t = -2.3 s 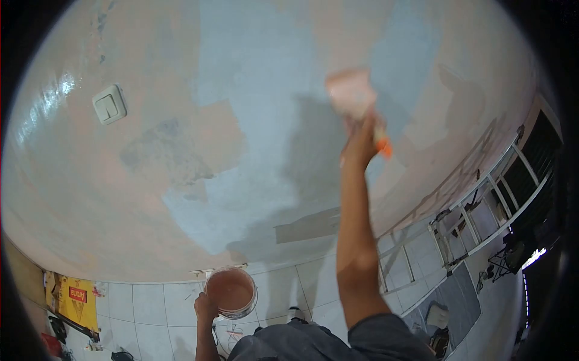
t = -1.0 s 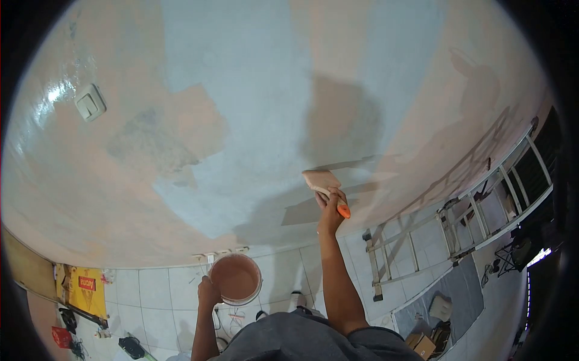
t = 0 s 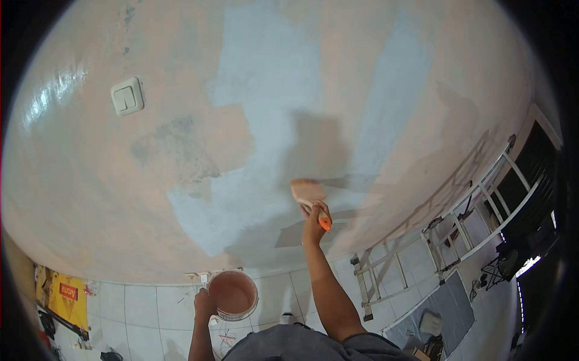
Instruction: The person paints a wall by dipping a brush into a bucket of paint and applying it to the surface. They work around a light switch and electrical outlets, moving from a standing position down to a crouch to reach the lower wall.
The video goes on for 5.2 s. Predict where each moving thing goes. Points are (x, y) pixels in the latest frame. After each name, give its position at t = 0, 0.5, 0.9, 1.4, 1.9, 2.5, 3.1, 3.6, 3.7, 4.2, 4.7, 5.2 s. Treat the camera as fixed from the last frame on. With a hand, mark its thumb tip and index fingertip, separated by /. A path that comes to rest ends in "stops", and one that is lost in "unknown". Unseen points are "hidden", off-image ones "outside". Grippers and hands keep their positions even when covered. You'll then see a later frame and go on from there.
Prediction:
wide paintbrush with orange handle: (310, 198) outside outside outside (265, 190) (217, 283) (222, 291) (247, 273) (250, 269) (266, 196) (271, 64) (278, 94)
white bucket of pink paint: (232, 295) (224, 289) (218, 288) (210, 286) (216, 295) (218, 287) (219, 290) (223, 283) (226, 279) (233, 273) (229, 273) (228, 275)
left hand: (213, 297)/(206, 296) (211, 309)/(200, 301) unknown
right hand: (318, 201)/(314, 197) outside unknown

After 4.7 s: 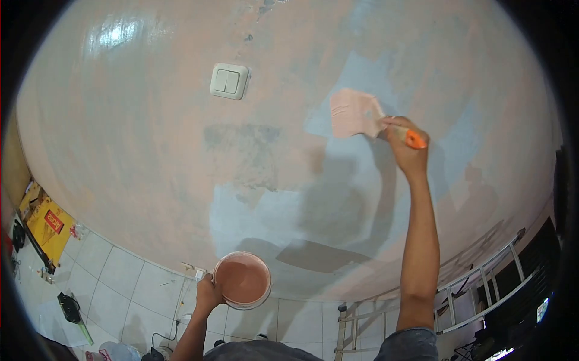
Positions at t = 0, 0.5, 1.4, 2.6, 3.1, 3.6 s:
wide paintbrush with orange handle: (369, 119) (367, 146) (367, 59) outside (443, 53) (438, 9)
white bucket of pink paint: (242, 280) (240, 281) (242, 281) (243, 281) (236, 283) (226, 281)
left hand: (217, 283)/(216, 283) (220, 280)/(215, 281) (223, 281)/(217, 284) (225, 283)/(218, 284) (218, 283)/(211, 283) (209, 279)/(201, 282)
right hand: (387, 130)/(385, 124) (376, 151)/(373, 146) (385, 74)/(374, 67) outside (456, 53)/(456, 52) (453, 14)/(455, 19)

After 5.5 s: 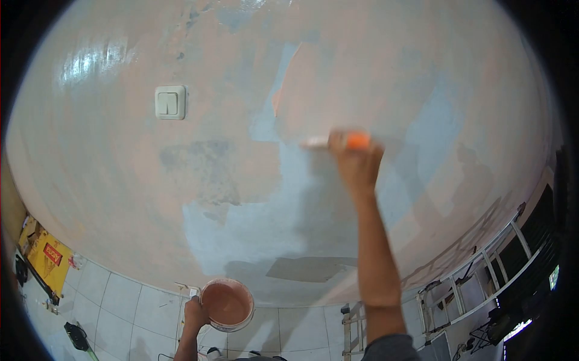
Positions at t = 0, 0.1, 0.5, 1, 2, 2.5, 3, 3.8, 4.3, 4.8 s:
wide paintbrush with orange handle: (330, 142) (336, 79) outside (260, 206) (234, 205) (221, 190) (206, 172) outside outside (160, 50)
white bucket of pink paint: (226, 304) (223, 303) (203, 298) (199, 299) (190, 297) stops
left hand: (205, 305)/(200, 306) (202, 302)/(197, 303) (182, 295)/(179, 297) (178, 292)/(176, 292) (169, 289)/(168, 290) (171, 291)/(170, 292) (168, 291)/(166, 290) (170, 292)/(167, 290) (173, 290)/(169, 287) (170, 294)/(167, 292)
right hand: (336, 135)/(340, 138) (346, 61)/(359, 72) outside (259, 213)/(261, 209) (236, 207)/(239, 205) outside (207, 167)/(215, 167) outside outside (159, 47)/(167, 42)

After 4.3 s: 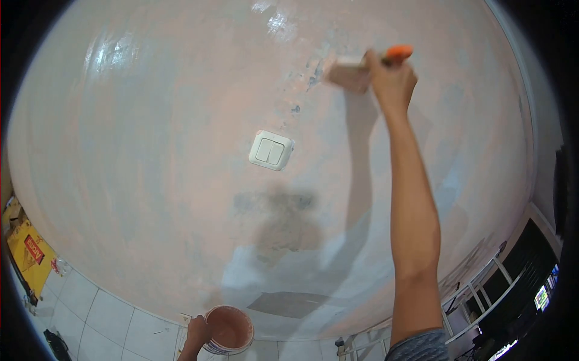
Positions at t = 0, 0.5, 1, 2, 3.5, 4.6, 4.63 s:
wide paintbrush with orange handle: (357, 68) (315, 108) (353, 23) (426, 154) (335, 280) (320, 264) (329, 255)
white bucket of pink paint: (227, 330) (225, 334) (220, 333) (217, 340) (252, 344) (230, 342) (230, 342)
left hand: (208, 327)/(201, 323) (205, 331)/(199, 329) (199, 331)/(194, 330) (196, 335)/(191, 335) (231, 340)/(225, 341) (210, 335)/(204, 335) (210, 335)/(203, 335)
right hand: (369, 55)/(381, 66) (318, 106)/(324, 103) (360, 2)/(374, 15) (428, 168)/(427, 165) (338, 276)/(340, 274) (323, 264)/(326, 263) (332, 255)/(335, 254)

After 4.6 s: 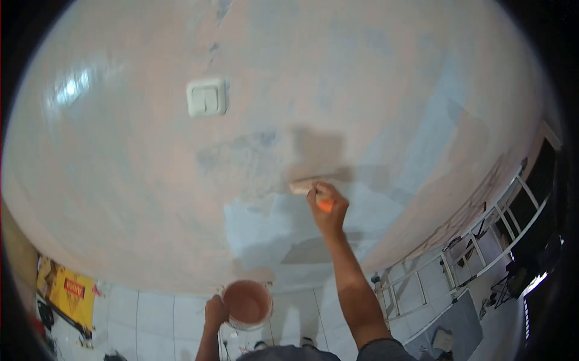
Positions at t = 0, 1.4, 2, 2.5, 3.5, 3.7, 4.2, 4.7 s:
wide paintbrush with orange handle: (310, 190) (386, 280) (343, 291) (364, 283) (409, 194) (409, 209) (473, 78) (419, 198)
white bucket of pink paint: (246, 304) (335, 293) (351, 292) (344, 288) (316, 279) (306, 286) (303, 282) (307, 285)
left hand: (225, 301)/(220, 303) (317, 297)/(311, 296) (332, 300)/(327, 298) (327, 294)/(320, 294) (295, 282)/(292, 281) (286, 286)/(284, 288) (284, 285)/(281, 288) (289, 283)/(282, 285)
right hand: (314, 190)/(317, 187) (405, 284)/(400, 281) (344, 293)/(343, 292) (379, 280)/(374, 279) (420, 203)/(416, 200) (418, 207)/(416, 206) (482, 88)/(478, 85) (428, 193)/(424, 194)

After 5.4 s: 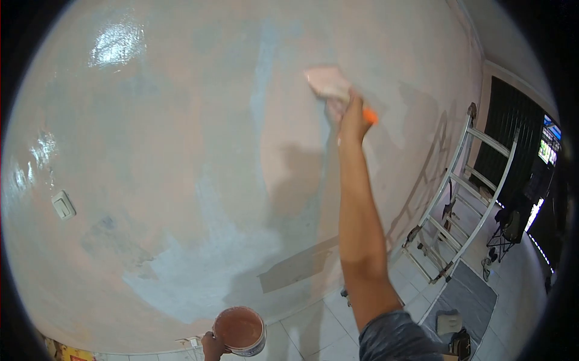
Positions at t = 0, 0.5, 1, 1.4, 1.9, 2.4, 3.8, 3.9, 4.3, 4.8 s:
wide paintbrush with orange handle: (337, 88) (335, 130) (354, 46) (335, 210) (356, 89) (328, 230) (294, 286) (270, 301) (243, 331) (238, 338)
white bucket of pink paint: (239, 331) (247, 328) (246, 328) (253, 334) (249, 338) (249, 344) (235, 336) stops
left hand: (219, 334)/(215, 338) (227, 330)/(222, 335) (228, 334)/(224, 338) (233, 336)/(226, 340) (232, 342)/(229, 347) (231, 347)/(226, 351) (216, 340)/(213, 343) (217, 339)/(214, 341) (221, 346)/(216, 343) (219, 345)/(215, 344)
right hand: (355, 92)/(349, 91) (348, 113)/(353, 120) (369, 47)/(361, 49) (344, 211)/(340, 209) (371, 90)/(367, 89) (340, 235)/(338, 231) (310, 292)/(309, 287) (290, 307)/(288, 302) (240, 335)/(241, 333) (244, 333)/(245, 334)

